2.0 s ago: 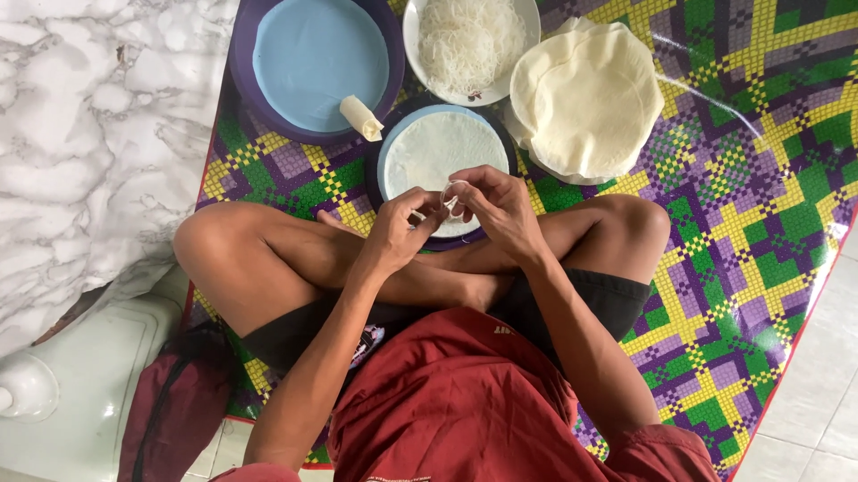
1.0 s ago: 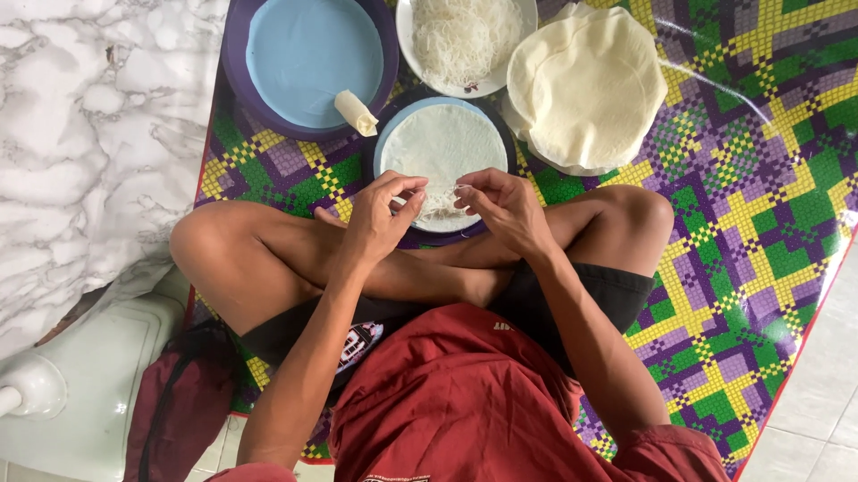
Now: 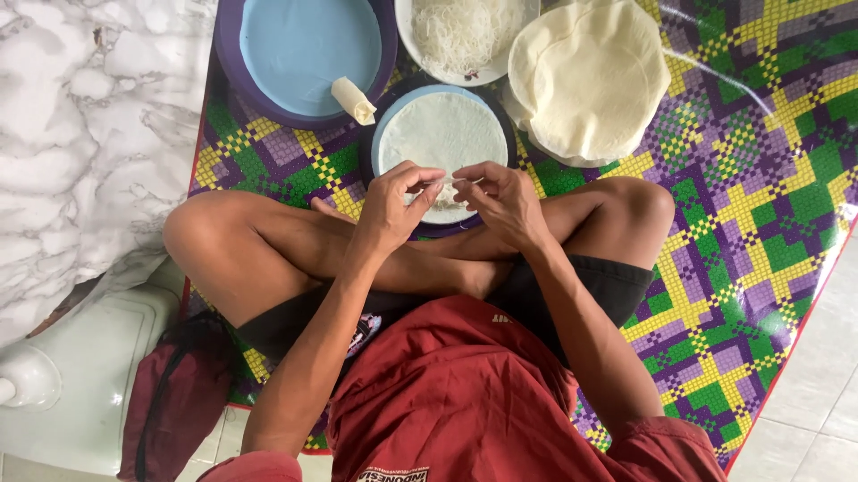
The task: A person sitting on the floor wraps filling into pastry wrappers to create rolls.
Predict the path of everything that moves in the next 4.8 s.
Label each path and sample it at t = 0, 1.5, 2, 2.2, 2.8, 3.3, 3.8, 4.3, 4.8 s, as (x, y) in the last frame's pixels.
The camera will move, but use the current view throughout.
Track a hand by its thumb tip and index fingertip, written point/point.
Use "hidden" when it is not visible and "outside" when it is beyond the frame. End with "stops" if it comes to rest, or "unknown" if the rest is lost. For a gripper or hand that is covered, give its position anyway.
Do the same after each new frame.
left hand: (441, 185)/(446, 172) (432, 195)/(431, 188) (430, 192)/(432, 188) (434, 200)/(432, 193) (437, 198)/(431, 193) (438, 201)/(431, 189) (436, 198)/(434, 189) (439, 201)/(436, 191) (442, 203)/(433, 183)
right hand: (459, 186)/(457, 175) (457, 188)/(443, 185) (461, 197)/(450, 184) (461, 207)/(452, 188) (458, 203)/(454, 191) (463, 202)/(460, 174) (458, 203)/(453, 189) (464, 203)/(457, 191) (463, 212)/(456, 182)

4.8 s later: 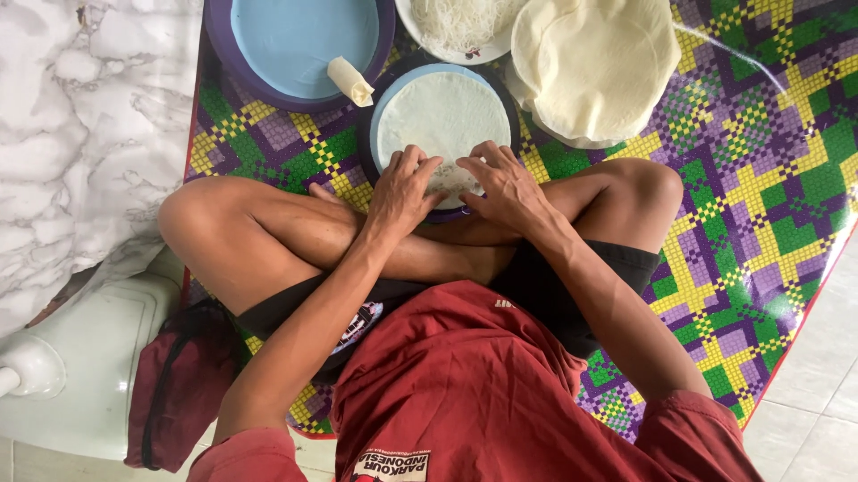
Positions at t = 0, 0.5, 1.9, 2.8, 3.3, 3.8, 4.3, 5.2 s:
clump of white shredded filling: (452, 178) (452, 181) (445, 183) (414, 181) (428, 179) (442, 181) (445, 177) (452, 176)
left hand: (446, 186)/(436, 165) (443, 184)/(437, 174) (433, 192)/(437, 169) (382, 151)/(397, 138) (421, 188)/(422, 162) (432, 183)/(431, 173) (436, 183)/(429, 160) (441, 185)/(433, 170)
right hand: (468, 195)/(460, 163) (470, 192)/(460, 173) (468, 191)/(459, 175) (417, 191)/(409, 171) (445, 173)/(436, 163) (460, 188)/(454, 174) (467, 187)/(458, 165) (474, 186)/(468, 164)

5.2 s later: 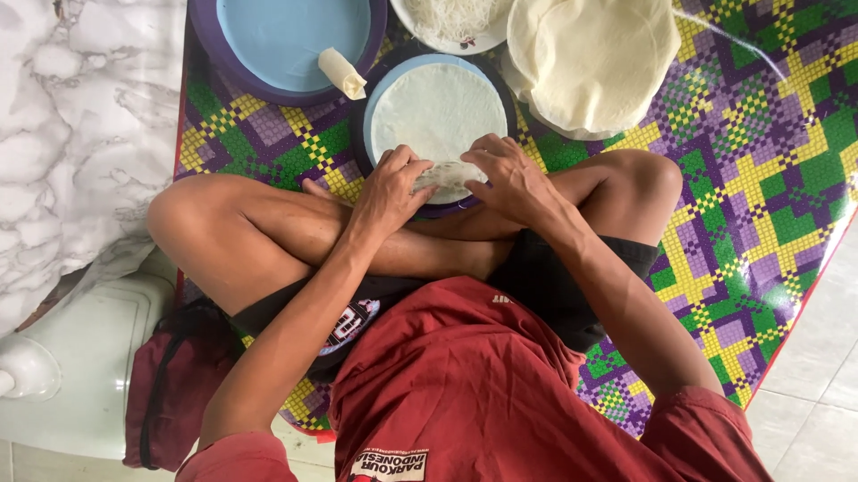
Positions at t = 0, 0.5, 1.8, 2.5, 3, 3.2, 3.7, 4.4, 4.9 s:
small pinch of white shredded filling: hidden hidden hidden hidden hidden hidden (474, 27) outside (503, 21)
left hand: (437, 183)/(429, 168) (435, 174)/(434, 168) (422, 175)/(432, 155) (418, 182)/(423, 155) (442, 148)/(435, 154) (448, 112)/(440, 131) (454, 44)/(456, 56) (464, 43)/(462, 30) (493, 25)/(497, 12)
right hand: (470, 184)/(463, 162) (474, 186)/(467, 155) (463, 183)/(455, 167) (457, 186)/(457, 151) (465, 152)/(474, 155) (478, 114)/(488, 136) (467, 36)/(465, 27) outside (517, 15)/(515, 10)

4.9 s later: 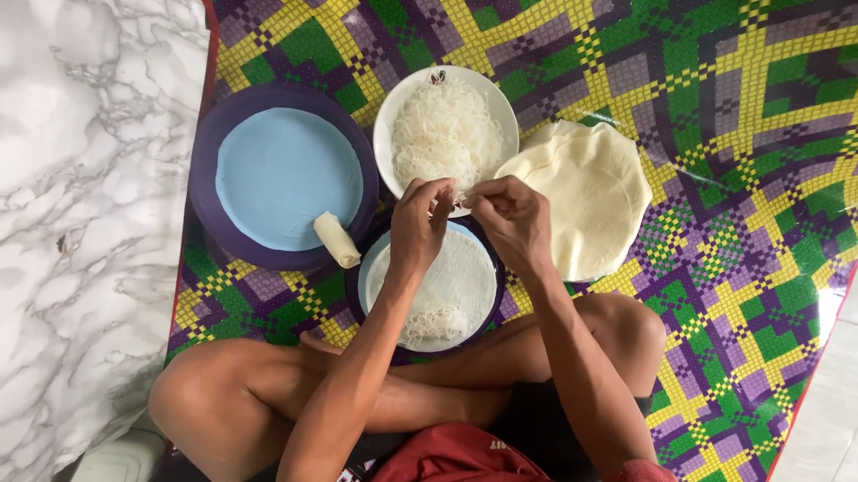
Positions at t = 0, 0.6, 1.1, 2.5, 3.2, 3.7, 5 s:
small pinch of white shredded filling: (461, 195) (474, 194) (463, 195) (447, 190) (459, 193) (450, 196) (446, 275)
left hand: (453, 193)/(456, 179) (435, 195)/(420, 169) (424, 195)/(418, 160) (442, 188)/(446, 170) (452, 195)/(455, 184) (436, 194)/(448, 167) (439, 281)/(443, 267)
right hand: (474, 200)/(471, 196) (483, 193)/(480, 179) (481, 194)/(469, 180) (461, 197)/(459, 183) (476, 197)/(467, 184) (453, 200)/(450, 184) (456, 276)/(450, 260)

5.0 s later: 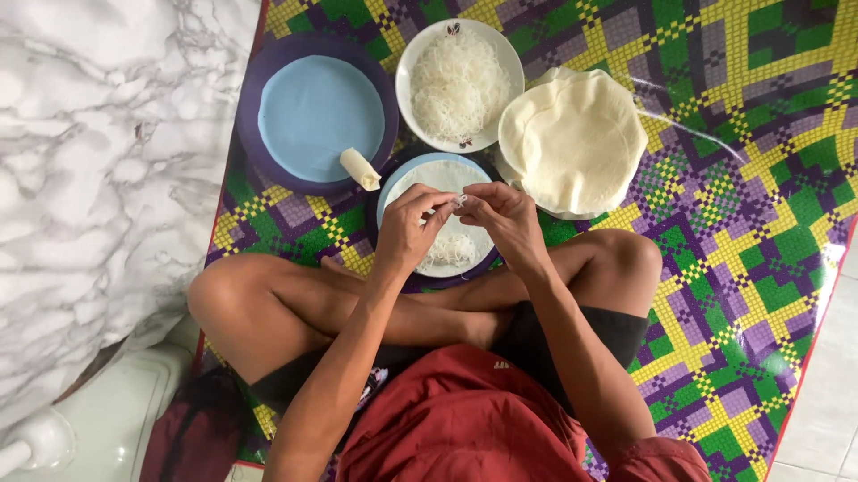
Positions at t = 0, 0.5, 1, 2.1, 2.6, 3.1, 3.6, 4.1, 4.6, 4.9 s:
clump of white shredded filling: (449, 250) (449, 250) (449, 250) (449, 250) (449, 250) (449, 250) (434, 247) (429, 249) stops
small pinch of white shredded filling: (460, 199) (445, 224) (445, 229) (439, 236) (441, 239) hidden hidden hidden hidden hidden
left hand: (453, 202)/(457, 191) (427, 215)/(440, 202) (439, 227)/(441, 223) (440, 242)/(438, 229) (424, 240)/(430, 234) (412, 242)/(420, 235) (422, 248)/(424, 233) (408, 254)/(408, 230) (417, 250)/(416, 230) (407, 254)/(408, 225)
right hand: (468, 201)/(463, 189) (456, 224)/(455, 213) (458, 226)/(453, 211) (440, 235)/(440, 228) (459, 239)/(446, 227) (466, 238)/(450, 227) (453, 250)/(439, 232) (455, 253)/(444, 223) (448, 254)/(441, 231) (443, 258)/(437, 225)

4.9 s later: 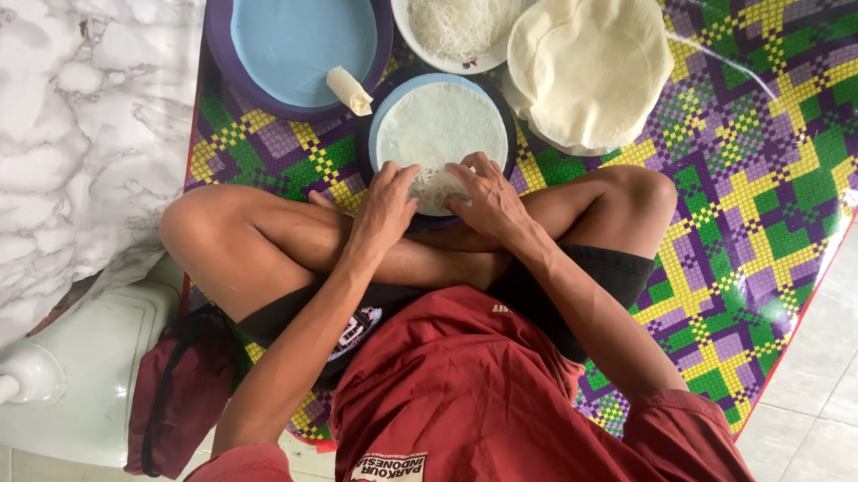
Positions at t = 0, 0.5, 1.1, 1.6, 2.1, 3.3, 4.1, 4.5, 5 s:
left hand: (415, 200)/(416, 168) (433, 193)/(435, 169) (426, 180)/(418, 179) (435, 196)/(438, 162) (413, 180)/(417, 153) (439, 186)/(434, 185) (434, 182)/(432, 180) (432, 166)/(429, 180) (435, 169)/(431, 179)
right hand: (453, 203)/(448, 168) (454, 192)/(444, 168) (459, 187)/(459, 161) (457, 198)/(450, 178) (459, 176)/(454, 175) (459, 174)/(470, 183) (463, 179)/(453, 182) (459, 162)/(479, 187) (462, 167)/(462, 176)

